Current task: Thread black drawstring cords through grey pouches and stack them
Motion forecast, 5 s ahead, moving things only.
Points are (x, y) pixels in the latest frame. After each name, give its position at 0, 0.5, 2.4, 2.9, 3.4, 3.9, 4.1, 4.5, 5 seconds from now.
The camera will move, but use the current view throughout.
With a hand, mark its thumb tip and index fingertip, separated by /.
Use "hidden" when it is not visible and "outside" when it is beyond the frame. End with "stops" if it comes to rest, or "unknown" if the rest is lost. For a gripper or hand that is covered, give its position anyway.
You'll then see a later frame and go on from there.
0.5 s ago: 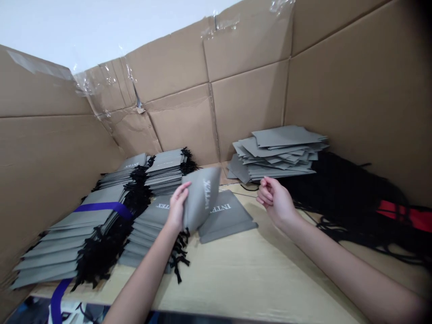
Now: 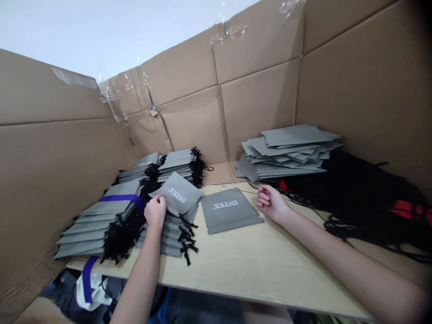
right hand: (259, 187)/(263, 191) (251, 187)/(253, 192) (253, 185)/(246, 189) (249, 198)/(239, 200) (249, 199)/(237, 199) (246, 198)/(236, 201) (246, 191)/(239, 189) (255, 183)/(257, 179) (252, 189)/(256, 185)

